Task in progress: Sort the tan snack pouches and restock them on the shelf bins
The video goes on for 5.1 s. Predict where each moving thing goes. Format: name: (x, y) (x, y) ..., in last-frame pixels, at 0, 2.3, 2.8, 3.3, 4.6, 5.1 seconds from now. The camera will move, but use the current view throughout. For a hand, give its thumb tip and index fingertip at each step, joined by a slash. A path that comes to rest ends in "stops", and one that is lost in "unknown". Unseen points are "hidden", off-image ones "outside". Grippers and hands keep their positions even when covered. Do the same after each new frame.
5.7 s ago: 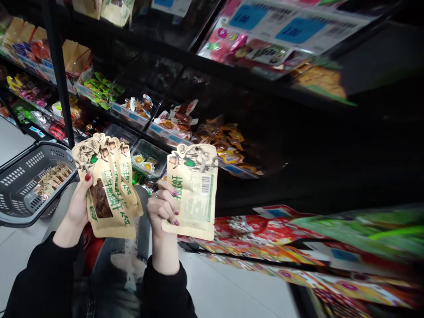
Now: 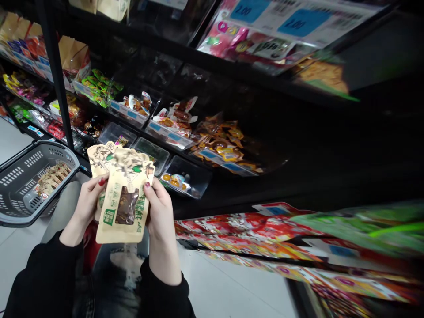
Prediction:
bunch of tan snack pouches: (119, 187) (124, 194) (117, 187) (117, 206) (91, 170) (91, 177)
left hand: (106, 179)/(113, 178) (113, 190)/(113, 183) (117, 182)/(116, 174) (113, 188)/(117, 185) unknown
right hand: (143, 181)/(138, 178) (145, 174)/(134, 173) (125, 185)/(129, 189) (141, 173)/(143, 186) (107, 201)/(119, 181) (174, 188)/(163, 185)

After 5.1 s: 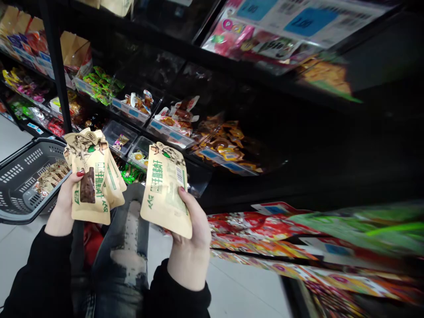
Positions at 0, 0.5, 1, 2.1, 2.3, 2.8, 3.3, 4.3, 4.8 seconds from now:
bunch of tan snack pouches: (93, 175) (99, 186) (116, 187) (113, 176) (110, 179) (108, 182) (122, 184) (118, 184) (118, 181)
tan snack pouch: (166, 190) (157, 182) hidden hidden hidden hidden hidden hidden hidden
tan snack pouch: hidden hidden (112, 201) (151, 172) (173, 188) (175, 184) hidden hidden hidden
left hand: (84, 174)/(87, 167) (85, 180)/(92, 165) (104, 189)/(107, 177) (116, 180)/(112, 172) (102, 173)/(101, 169) (93, 173)/(97, 161) (116, 184)/(91, 152) (117, 188)/(116, 182) (104, 173)/(121, 174)
right hand: (176, 187)/(164, 184) (158, 183)/(153, 175) unknown

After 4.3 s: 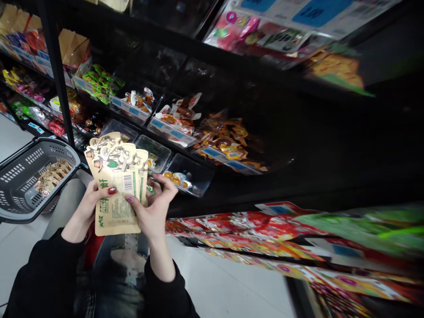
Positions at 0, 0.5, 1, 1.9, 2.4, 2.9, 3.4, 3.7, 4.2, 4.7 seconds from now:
bunch of tan snack pouches: (118, 184) (118, 181) (115, 182) (99, 169) (101, 174) (116, 189) (121, 191) (125, 192) (113, 179) (99, 165)
tan snack pouch: (118, 194) (122, 190) (125, 186) (117, 178) (134, 185) (157, 178) hidden hidden hidden hidden
tan snack pouch: hidden hidden hidden hidden hidden (121, 200) (125, 205) (133, 201) (165, 183) (125, 194)
left hand: (116, 188)/(115, 182) (103, 172)/(121, 173) (120, 189)/(117, 185) (112, 183)/(110, 178) (116, 181)/(113, 177) (108, 185)/(110, 170) (114, 193)/(117, 175) (121, 191)/(122, 181) (123, 183)/(122, 176) (120, 183)/(117, 179)
right hand: (126, 193)/(148, 175) (134, 186)/(141, 198) (138, 183)/(141, 195) (110, 197)/(111, 190) (133, 193)/(152, 172) (149, 187)/(163, 172) (147, 186)/(143, 175) (153, 192)/(150, 191) (158, 194)/(156, 205) (126, 194)/(144, 173)

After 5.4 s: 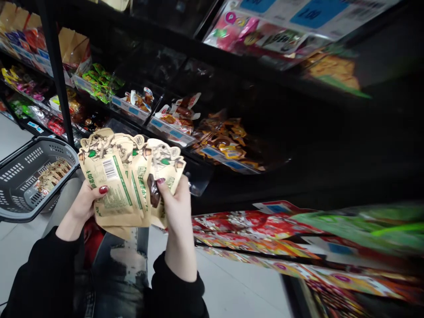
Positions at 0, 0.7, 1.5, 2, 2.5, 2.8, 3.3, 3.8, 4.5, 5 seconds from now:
bunch of tan snack pouches: (114, 181) (120, 185) (110, 177) (106, 177) (117, 179) (121, 183) (120, 185) (118, 181) (113, 168) (107, 174)
tan snack pouch: hidden hidden (139, 164) (125, 185) (183, 173) (158, 174) hidden hidden hidden hidden
tan snack pouch: hidden hidden hidden hidden hidden hidden hidden hidden (125, 177) (142, 175)
left hand: (109, 186)/(112, 173) (115, 187)/(118, 177) (98, 172)/(113, 173) (112, 178)/(113, 179) (113, 177)/(107, 159) (115, 181)/(100, 154) (111, 184)/(111, 177) (116, 181)/(116, 169) (118, 177)/(113, 169) (116, 175)/(111, 166)

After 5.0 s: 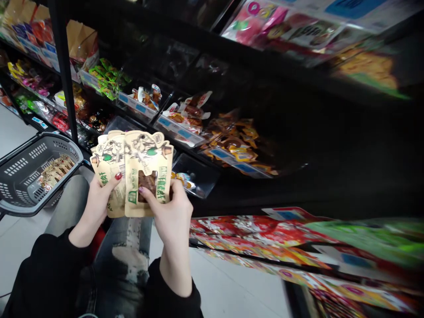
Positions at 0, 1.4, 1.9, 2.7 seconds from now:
bunch of tan snack pouches: (111, 172) (127, 175) (126, 173) (116, 167)
tan snack pouch: hidden hidden (128, 184) (150, 168)
left hand: (121, 173)/(116, 164) (123, 178)/(122, 171) (106, 167)/(119, 165) (125, 182)/(120, 168)
right hand: (143, 186)/(154, 188) (132, 194)/(143, 198) (142, 191)/(150, 210) (137, 198)/(131, 202)

